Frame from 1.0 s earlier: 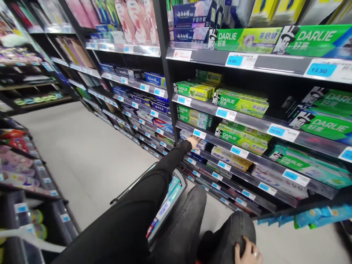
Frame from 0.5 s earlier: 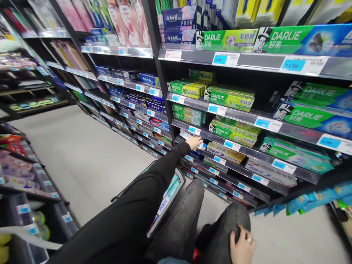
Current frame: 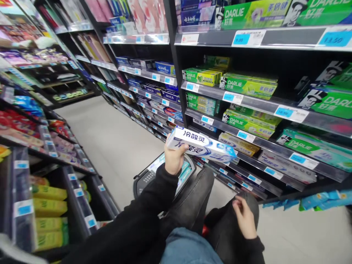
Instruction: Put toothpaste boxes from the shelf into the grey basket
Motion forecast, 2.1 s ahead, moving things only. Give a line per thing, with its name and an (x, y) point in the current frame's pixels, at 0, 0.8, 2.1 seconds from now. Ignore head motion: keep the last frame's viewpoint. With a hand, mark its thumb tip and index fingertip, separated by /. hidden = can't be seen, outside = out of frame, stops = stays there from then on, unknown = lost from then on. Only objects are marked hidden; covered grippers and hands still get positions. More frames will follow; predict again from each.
blue and white toothpaste box: (202, 145) (219, 203) (215, 222)
left hand: (189, 147)/(182, 135) (185, 191)/(188, 174) (197, 241)/(194, 219)

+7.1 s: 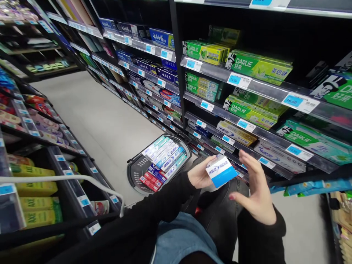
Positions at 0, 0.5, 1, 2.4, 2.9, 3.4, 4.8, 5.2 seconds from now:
blue and white toothpaste box: (220, 172) (213, 186) (194, 181) hidden (173, 159) stops
yellow and white toothpaste box: (237, 133) (237, 133) (237, 133) (237, 133) (237, 133) (237, 132) (223, 210) (218, 213)
left hand: (218, 157)/(225, 163) (215, 168)/(217, 173) (185, 181)/(189, 172) unknown
right hand: (229, 190)/(239, 159) (210, 195)/(206, 181) (171, 197)/(166, 193) (231, 203)/(232, 198) (231, 202)/(230, 197) (231, 201)/(230, 196) (274, 221)/(255, 209) (271, 222)/(252, 209)

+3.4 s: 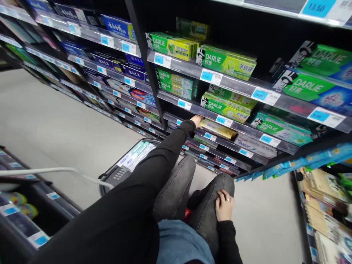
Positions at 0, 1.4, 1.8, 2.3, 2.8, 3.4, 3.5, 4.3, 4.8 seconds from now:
yellow and white toothpaste box: (217, 129) (208, 210) (204, 214) (200, 223) (139, 203) (113, 181) (112, 177) (112, 178) (111, 182)
left hand: (203, 128)/(204, 121) (164, 236)/(168, 189) (158, 240)/(164, 191) (140, 222)/(172, 204) (121, 221)/(125, 210) (115, 188)/(108, 186) (113, 186)/(106, 182) (109, 186)/(104, 183) (171, 164)/(173, 160)
right hand: (219, 197)/(217, 192) (253, 213)/(236, 205) (251, 216)/(234, 206) (240, 218)/(227, 209) (204, 191)/(210, 183) (213, 197)/(215, 189) (213, 197)/(214, 188) (212, 196)/(212, 186) (211, 193)/(214, 188)

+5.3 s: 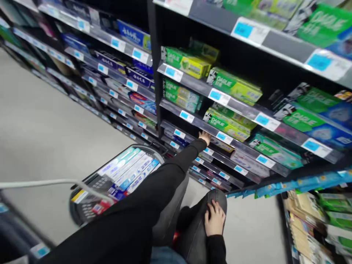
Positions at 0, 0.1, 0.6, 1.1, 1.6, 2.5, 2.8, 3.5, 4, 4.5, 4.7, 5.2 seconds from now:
yellow and white toothpaste box: (219, 144) (217, 144) (215, 147) (208, 186) (242, 234) (226, 210) (225, 211) (229, 217) (230, 226) (215, 229) (215, 233) (144, 222)
left hand: (209, 141)/(211, 136) (208, 141)/(210, 134) (200, 145)/(205, 140) (182, 187)/(187, 180) (200, 263)/(197, 213) (198, 195)/(195, 182) (197, 194)/(195, 182) (197, 196)/(195, 182) (193, 228)/(193, 185) outside/(222, 231) outside/(232, 236) (131, 222)/(127, 210)
right hand: (208, 211)/(207, 204) (208, 210)/(207, 204) (210, 211)/(208, 205) (232, 219)/(242, 194) outside/(281, 228) (258, 226)/(252, 208) (256, 226)/(250, 207) (251, 248)/(260, 224) outside/(261, 222) (225, 235)/(230, 209) (215, 228)/(221, 207) (199, 221)/(207, 202)

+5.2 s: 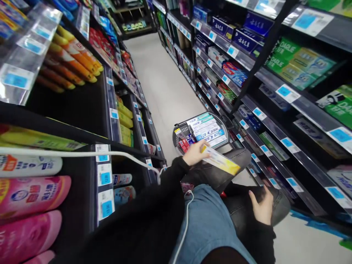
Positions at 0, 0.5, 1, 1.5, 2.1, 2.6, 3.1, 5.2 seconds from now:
yellow and white toothpaste box: (220, 161) (182, 128) (185, 130) stops
yellow and white toothpaste box: (318, 137) (318, 137) (318, 137) (318, 137) (318, 137) (308, 135) (298, 132) (299, 204)
left hand: (211, 155)/(208, 147) (182, 125)/(182, 120) (183, 129)/(184, 125) (185, 129)/(185, 126) (224, 134)/(227, 131) (308, 129)/(310, 124) (302, 133)/(304, 126) (346, 247)/(350, 207)
right hand: (251, 193)/(264, 185) (255, 197)/(258, 192) (255, 197)/(259, 193) (254, 195)/(258, 192) (254, 193)/(256, 190) (257, 193)/(255, 188) (259, 193)/(256, 187) unknown

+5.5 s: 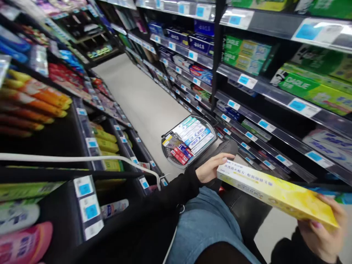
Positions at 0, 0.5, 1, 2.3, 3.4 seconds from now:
yellow and white toothpaste box: (275, 191) (189, 157) (173, 140) stops
left hand: (229, 162)/(234, 158) (173, 158)/(172, 151) (172, 141)/(169, 136) (175, 141)/(171, 135) (174, 147)/(167, 136)
right hand: (307, 212)/(317, 198) (246, 180)/(251, 165) (248, 186)/(249, 182) (247, 184)/(248, 179) (248, 185)/(249, 177)

